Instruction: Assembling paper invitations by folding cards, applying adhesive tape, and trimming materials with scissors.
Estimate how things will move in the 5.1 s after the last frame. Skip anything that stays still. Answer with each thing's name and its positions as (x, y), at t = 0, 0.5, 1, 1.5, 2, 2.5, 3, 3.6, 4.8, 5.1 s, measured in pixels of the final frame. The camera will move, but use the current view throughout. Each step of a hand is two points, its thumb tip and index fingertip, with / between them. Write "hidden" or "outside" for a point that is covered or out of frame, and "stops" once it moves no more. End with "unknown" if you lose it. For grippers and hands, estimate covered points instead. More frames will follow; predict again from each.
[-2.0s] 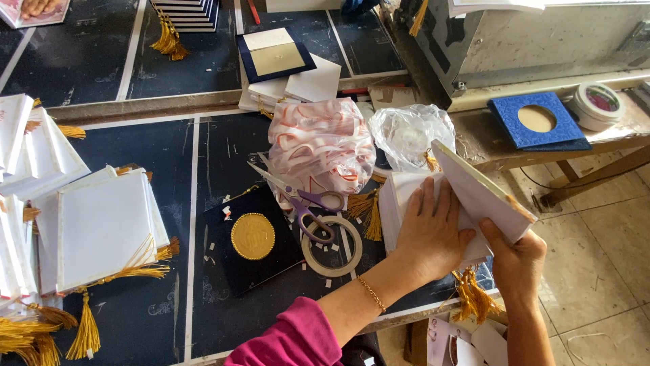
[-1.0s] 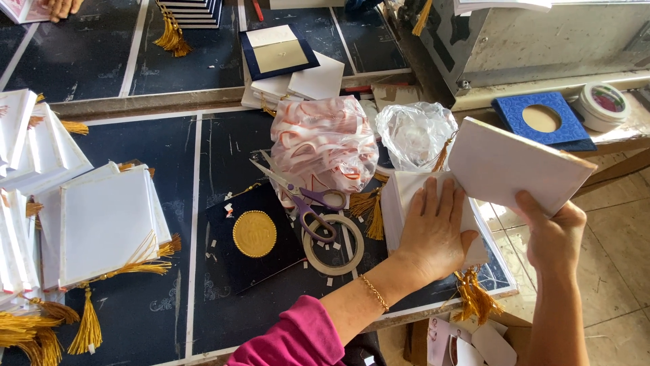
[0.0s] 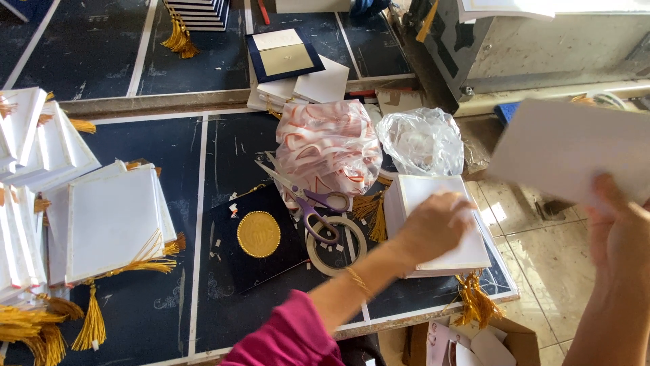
white invitation card with gold tassel: (574, 153) (320, 221) (260, 195) (268, 188) (253, 191) (204, 310) (253, 264) (235, 273) (171, 214) (237, 284)
roll of double-sided tape: (336, 245) (336, 245) (336, 245) (336, 245) (336, 245) (336, 245) (339, 243) outside (298, 287) (347, 349)
navy velvet cover with gold medallion: (259, 235) (259, 235) (259, 235) (259, 235) (259, 235) (259, 235) (259, 235) (259, 235) (230, 149) (243, 161)
left hand: (468, 219)/(474, 212) (291, 193)/(294, 178) (218, 180)/(219, 174) (230, 169)/(242, 165) (218, 178)/(230, 170) (194, 278)/(207, 263) (249, 254)/(245, 230) (254, 365)/outside (174, 245)/(172, 226) (227, 314)/(228, 296)
right hand: (597, 175)/(635, 145) (354, 166)/(345, 168) (280, 179)/(274, 186) (288, 198)/(277, 195) (283, 197)/(278, 199) (336, 225)/(327, 214) (334, 263)/(328, 248) (276, 359)/(266, 365) (276, 254)/(284, 263) (324, 322)/(335, 334)

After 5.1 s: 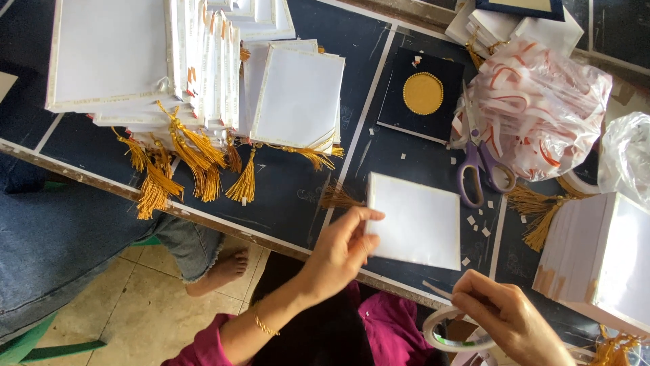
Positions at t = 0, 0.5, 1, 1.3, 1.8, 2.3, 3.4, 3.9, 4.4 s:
white invitation card with gold tassel: (413, 222) (414, 224) (415, 220) (416, 222) (421, 222) (426, 223) (420, 225) (420, 237) (437, 239)
roll of double-sided tape: (459, 329) (428, 303) (407, 293) (408, 293) (503, 313) (504, 317) (484, 334) outside (512, 361)
left hand: (376, 240)/(379, 224) (364, 238)/(382, 221) (362, 234)/(383, 220) (370, 248)/(384, 221) (371, 247)/(386, 222) (373, 247)/(387, 224) (450, 265)/(483, 218) (406, 223)/(416, 202) (404, 184)/(415, 196)
right hand: (454, 295)/(458, 311) (410, 263)/(419, 278) (386, 254)/(392, 271) (386, 254)/(391, 265) (462, 267)/(457, 266) (464, 269)/(464, 271) (463, 283)/(481, 292) (502, 319)/(510, 335) (501, 323)/(506, 338)

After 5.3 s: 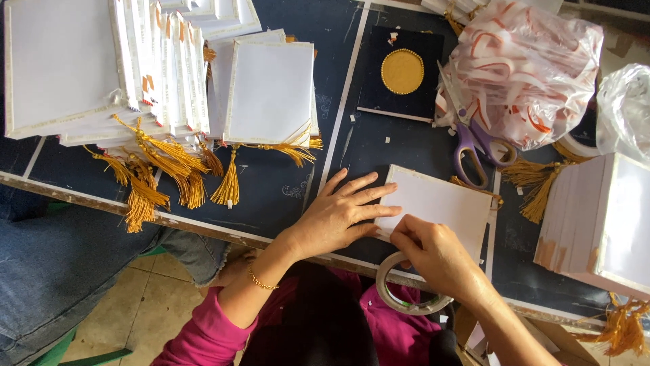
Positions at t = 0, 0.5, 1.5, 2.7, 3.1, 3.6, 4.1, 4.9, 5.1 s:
white invitation card with gold tassel: (435, 213) (433, 216) (427, 217) (414, 225) (378, 241) (399, 197) stops
roll of double-sided tape: hidden hidden (509, 324) (566, 289) (527, 195) (510, 200) (495, 205) stops
purple-handled scissors: (464, 123) (464, 123) (464, 123) (464, 123) (464, 123) (464, 127) (505, 108) (571, 112) (497, 110)
plastic bag of white and orange ribbon: (525, 73) (525, 73) (525, 73) (525, 73) (525, 73) (525, 73) (526, 69) (496, 90) (491, 79)
left hand: (377, 228)/(401, 210) (383, 234)/(397, 214) (384, 235)/(402, 213) (429, 266)/(437, 183) (380, 205)/(373, 206) (376, 173)/(383, 156) (431, 112)/(441, 109) (488, 91)/(493, 94) (469, 71)/(472, 77)
right hand: (394, 237)/(398, 250) (390, 240)/(398, 243) (481, 268)/(482, 271) (595, 281)/(628, 237) (494, 191)/(496, 163) (471, 168)/(481, 143) (485, 155)/(487, 126) (571, 147)/(517, 130) (489, 146)/(478, 129)

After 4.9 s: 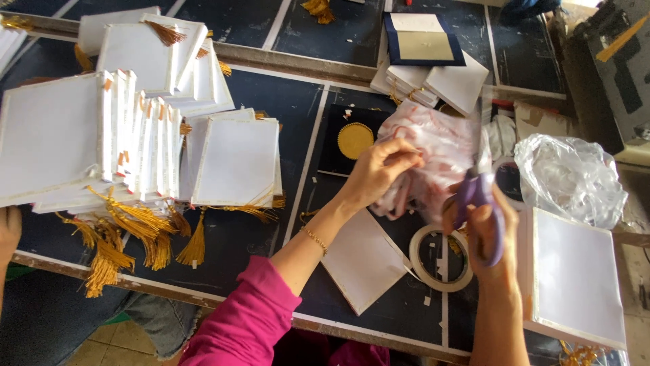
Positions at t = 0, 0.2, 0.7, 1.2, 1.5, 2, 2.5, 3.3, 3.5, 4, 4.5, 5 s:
purple-handled scissors: (480, 178) (427, 175) (442, 157) (421, 219) (452, 251) (470, 257) (445, 233) (415, 138) (429, 119) (446, 175) (383, 211) (379, 188)
plastic bag of white and orange ribbon: (429, 158) (421, 150) (408, 145) (398, 149) (399, 150) (419, 121) (416, 119) (418, 143) (412, 139) (400, 133) (391, 136) (397, 132)
left hand: (420, 159)/(424, 162) (401, 144)/(404, 149) (404, 151)/(407, 158) (365, 178)/(369, 176) (355, 171)/(364, 171) (381, 154)/(390, 120) (363, 149)/(376, 145) (382, 155)/(378, 158) (383, 154)/(378, 158) (353, 160)/(351, 165) (334, 172)/(344, 171) (339, 161)/(345, 152)
right hand: (482, 207)/(447, 191) (422, 206)/(418, 190) (434, 176)/(427, 181) (447, 248)/(398, 236) (485, 280)/(431, 271) (497, 284)/(443, 276) (478, 260)/(420, 256) (444, 137)/(395, 152) (430, 131)/(419, 135) (456, 195)/(417, 191) (415, 218)/(369, 240) (401, 184)/(383, 225)

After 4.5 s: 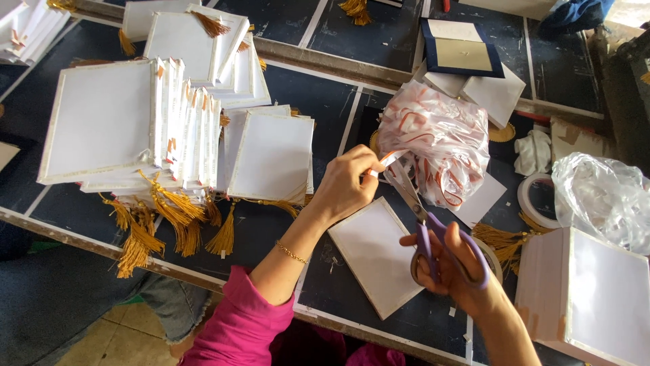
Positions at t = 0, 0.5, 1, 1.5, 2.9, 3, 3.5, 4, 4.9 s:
purple-handled scissors: (424, 217) (421, 194) (414, 176) (401, 169) (383, 157) (382, 158) stops
plastic bag of white and orange ribbon: (435, 142) (435, 139) (434, 135) (424, 131) (414, 126) (412, 126) (408, 124) (407, 123) (401, 117)
left hand: (371, 174)/(380, 173) (372, 163)/(377, 155) (386, 157)/(387, 155) (374, 146)/(375, 149) (365, 147)/(366, 151) (365, 146)/(367, 151) (362, 148)/(363, 153) (361, 146)/(361, 152) (357, 140)/(357, 147)
right hand: (454, 227)/(400, 244) (442, 191)/(416, 231) (429, 178)/(408, 201) (408, 171)/(398, 204) (386, 165)/(388, 194) (387, 168)/(386, 190) (379, 167)/(385, 189) (375, 174)/(384, 192) (377, 169)/(384, 188)

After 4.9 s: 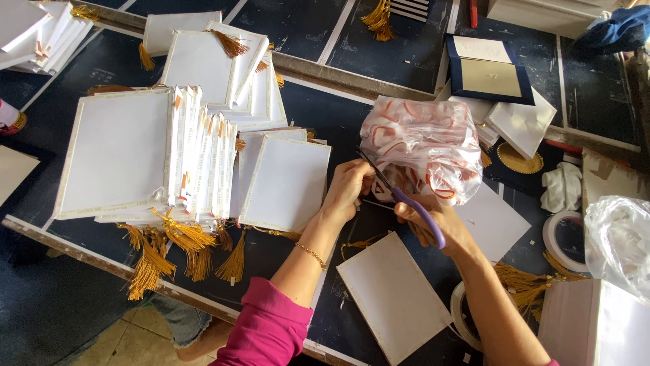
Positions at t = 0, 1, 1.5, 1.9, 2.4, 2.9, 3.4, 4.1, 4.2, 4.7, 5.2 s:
purple-handled scissors: (395, 192) (392, 186) (390, 187) (393, 187) (415, 227) (415, 211) (407, 219) (425, 215) (418, 229) (387, 197) (383, 192)
plastic bag of white and orange ribbon: (421, 148) (418, 146) (416, 147) (416, 146) (415, 148) (414, 149) (414, 148) (414, 149) (413, 149) (414, 149) (409, 146)
left hand: (374, 169)/(374, 177) (372, 169)/(372, 175) (372, 166)/(371, 172) (370, 166)/(369, 172) (366, 163)/(367, 175) (372, 170)/(376, 175) (370, 170)/(375, 174) (364, 174)/(365, 173) (362, 174)/(364, 179) (361, 172)/(364, 174) (358, 171)/(363, 173)
right hand: (395, 206)/(401, 224) (393, 198)/(395, 220) (392, 202)/(391, 219) (390, 203)/(398, 221) (426, 270)/(429, 250) (454, 236)/(457, 209) (450, 226)/(436, 232) (429, 248)/(424, 225) (425, 261)/(421, 252) (392, 209)/(390, 222) (387, 205)/(397, 218)

